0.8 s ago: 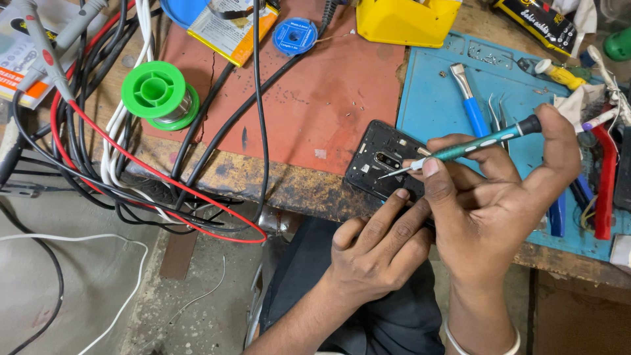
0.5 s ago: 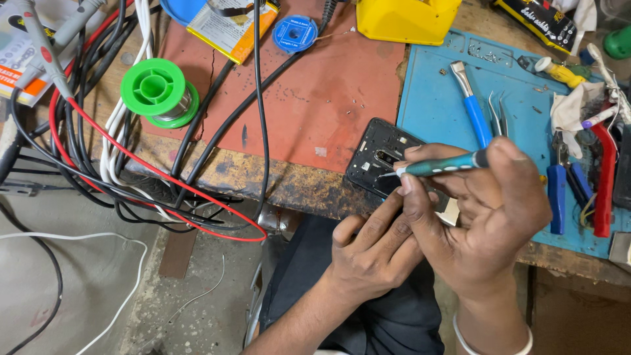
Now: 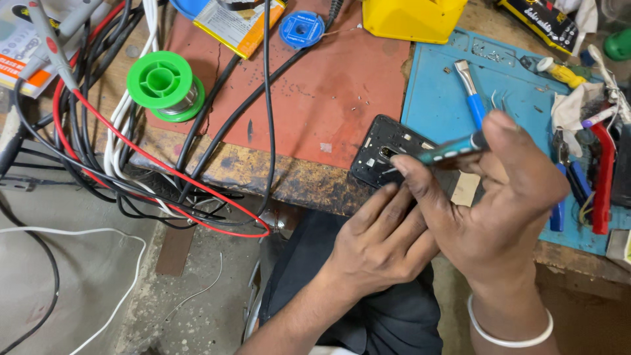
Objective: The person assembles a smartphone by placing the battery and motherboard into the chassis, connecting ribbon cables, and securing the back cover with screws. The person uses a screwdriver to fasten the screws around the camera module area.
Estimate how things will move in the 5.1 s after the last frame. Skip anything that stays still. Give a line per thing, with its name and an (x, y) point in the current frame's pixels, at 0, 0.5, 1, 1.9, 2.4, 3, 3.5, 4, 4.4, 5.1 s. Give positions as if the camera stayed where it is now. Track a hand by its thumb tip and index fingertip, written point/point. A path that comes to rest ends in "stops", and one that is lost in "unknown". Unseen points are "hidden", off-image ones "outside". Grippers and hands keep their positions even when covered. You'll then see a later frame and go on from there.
green precision screwdriver: (441, 154) (444, 143) (430, 158) (442, 146) (448, 145) (461, 148) outside (556, 159) stops
black smartphone with exposed back: (394, 158) (395, 158) (394, 163) (395, 160) (398, 156) (397, 161) (431, 182) (433, 183) (431, 184) (476, 185)
left hand: (441, 227)/(432, 215) (437, 228)/(440, 208) (431, 229)/(440, 205) (435, 231)/(442, 205) (438, 229)/(443, 207) (435, 234)/(441, 212) (436, 232)/(425, 231) (440, 232)/(429, 231) (437, 235)/(427, 232) (410, 245)/(359, 192)
right hand: (412, 167)/(493, 127) (411, 173)/(500, 115) (404, 178)/(475, 118) (418, 168)/(501, 110) (417, 166)/(502, 110) (416, 171)/(522, 113) outside (553, 183)/(559, 182) (536, 233)/(597, 183) (488, 256)/(588, 207)

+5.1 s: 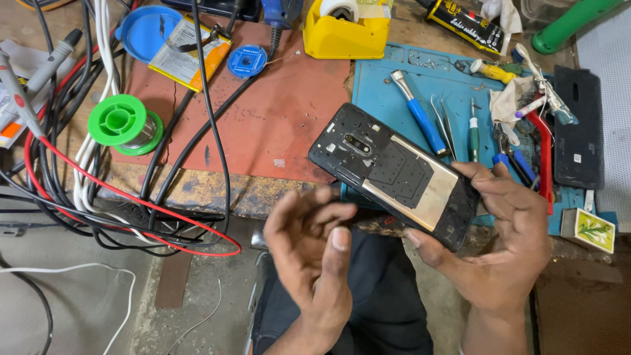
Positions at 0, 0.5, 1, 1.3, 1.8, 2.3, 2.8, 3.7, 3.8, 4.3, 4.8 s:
black smartphone with exposed back: (394, 176) (373, 180) (352, 180) (349, 180) (348, 180) (341, 182) (335, 198) (337, 199) (340, 199) (330, 199) (280, 176)
black phone back cover: (578, 128) (578, 128) (578, 128) (578, 128) (578, 128) (578, 128) (578, 128) (497, 132) (488, 132) (442, 134) (442, 139)
left hand: (342, 236)/(301, 196) (351, 181)/(330, 122) (338, 182)/(317, 129) (345, 183)/(312, 130) (340, 180)/(323, 130) (324, 180)/(318, 128) (290, 201)/(341, 138) (291, 198)/(341, 128) (291, 195)/(344, 129) (272, 182)/(330, 130) (211, 158)/(268, 105)
right hand: (412, 237)/(486, 181) (441, 222)/(466, 210) (424, 227)/(452, 215) (413, 223)/(441, 210) (406, 227)/(425, 217) (414, 236)/(440, 225) (564, 199)/(579, 172) unknown

